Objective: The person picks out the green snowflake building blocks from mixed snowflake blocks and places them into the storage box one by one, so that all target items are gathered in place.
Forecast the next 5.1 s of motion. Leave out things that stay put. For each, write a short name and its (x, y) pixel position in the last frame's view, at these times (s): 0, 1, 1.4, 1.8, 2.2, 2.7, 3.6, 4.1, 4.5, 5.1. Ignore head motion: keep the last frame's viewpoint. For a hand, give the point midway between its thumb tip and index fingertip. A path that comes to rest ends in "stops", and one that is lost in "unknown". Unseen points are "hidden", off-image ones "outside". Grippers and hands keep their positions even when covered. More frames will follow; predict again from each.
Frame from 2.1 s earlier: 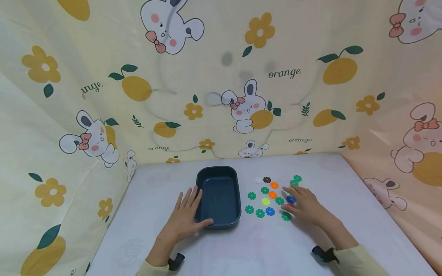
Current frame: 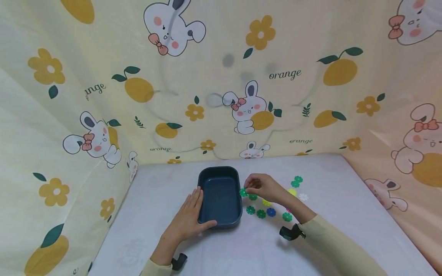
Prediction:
green snowflake block: (243, 192) (212, 202) (210, 207) stops
green snowflake block: (261, 214) (261, 214) (261, 214) (261, 214) (261, 214) (261, 214) (261, 213) (260, 214) (253, 200) (225, 190)
right hand: (249, 190) (218, 199) (215, 203) (216, 199) (230, 192) (256, 197) (264, 214) (265, 212) (258, 198) (231, 186)

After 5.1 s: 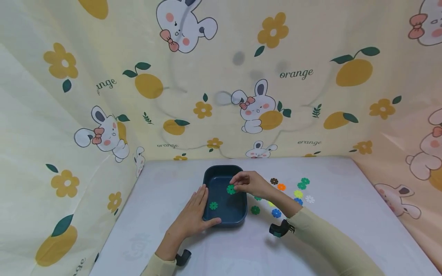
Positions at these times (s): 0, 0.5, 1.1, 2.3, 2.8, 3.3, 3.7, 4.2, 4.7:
green snowflake block: (231, 189) (219, 190) (215, 195) (213, 198) stops
green snowflake block: (256, 209) (256, 209) (256, 209) (256, 209) (256, 209) (256, 209) (255, 211) (256, 202) (249, 184)
right hand: (237, 186) (224, 187) (220, 191) (253, 185) (262, 203) (260, 209) (261, 208) (263, 200) (254, 183)

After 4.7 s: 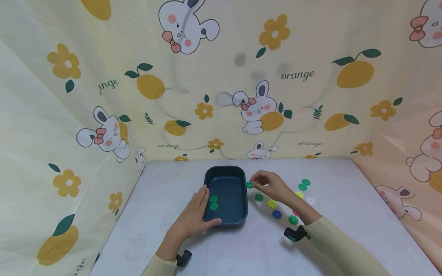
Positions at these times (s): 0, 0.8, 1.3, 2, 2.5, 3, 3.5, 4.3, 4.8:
green snowflake block: (249, 185) (220, 183) (216, 187) (216, 189) stops
green snowflake block: (259, 197) (259, 197) (259, 197) (259, 197) (259, 197) (259, 197) (259, 197) (259, 197) (251, 186)
right hand: (255, 184) (226, 181) (223, 185) (223, 187) (223, 186) (241, 178) (263, 191) (264, 196) (257, 184)

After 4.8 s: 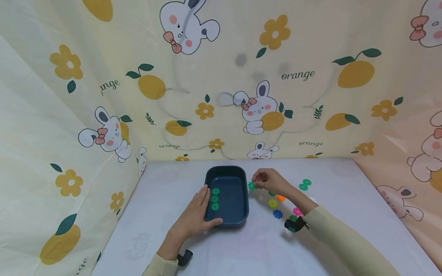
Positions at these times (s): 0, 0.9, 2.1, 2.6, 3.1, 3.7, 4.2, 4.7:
green snowflake block: (251, 186) (219, 179) (216, 184) stops
green snowflake block: (272, 193) (272, 193) (272, 193) (272, 193) (272, 193) (272, 192) (268, 192) (247, 188)
right hand: (257, 184) (225, 176) (222, 181) (230, 175) (261, 178) (277, 192) (274, 189) (254, 186)

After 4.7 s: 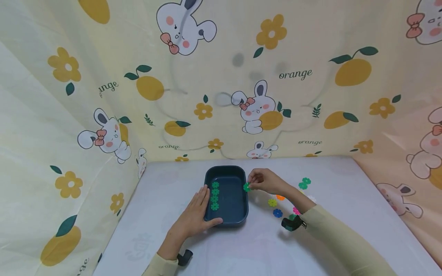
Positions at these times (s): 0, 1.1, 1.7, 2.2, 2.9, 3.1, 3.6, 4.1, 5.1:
green snowflake block: (247, 188) (224, 206) stops
green snowflake block: (293, 217) (293, 217) (293, 217) (293, 217) (293, 217) (293, 217) (293, 217) (292, 216) (247, 192)
right hand: (253, 185) (228, 202) (231, 194) (262, 191) (296, 215) (298, 220) (296, 218) (295, 217) (252, 191)

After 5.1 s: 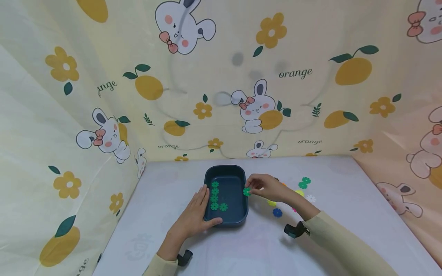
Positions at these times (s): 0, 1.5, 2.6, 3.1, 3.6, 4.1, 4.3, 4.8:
green snowflake block: (247, 192) (222, 199) stops
green snowflake block: (303, 185) (303, 185) (303, 185) (303, 185) (302, 185) (299, 184) (291, 180) (259, 178)
right hand: (252, 190) (226, 193) (288, 178) (309, 184) (309, 186) (304, 183) (297, 179) (264, 177)

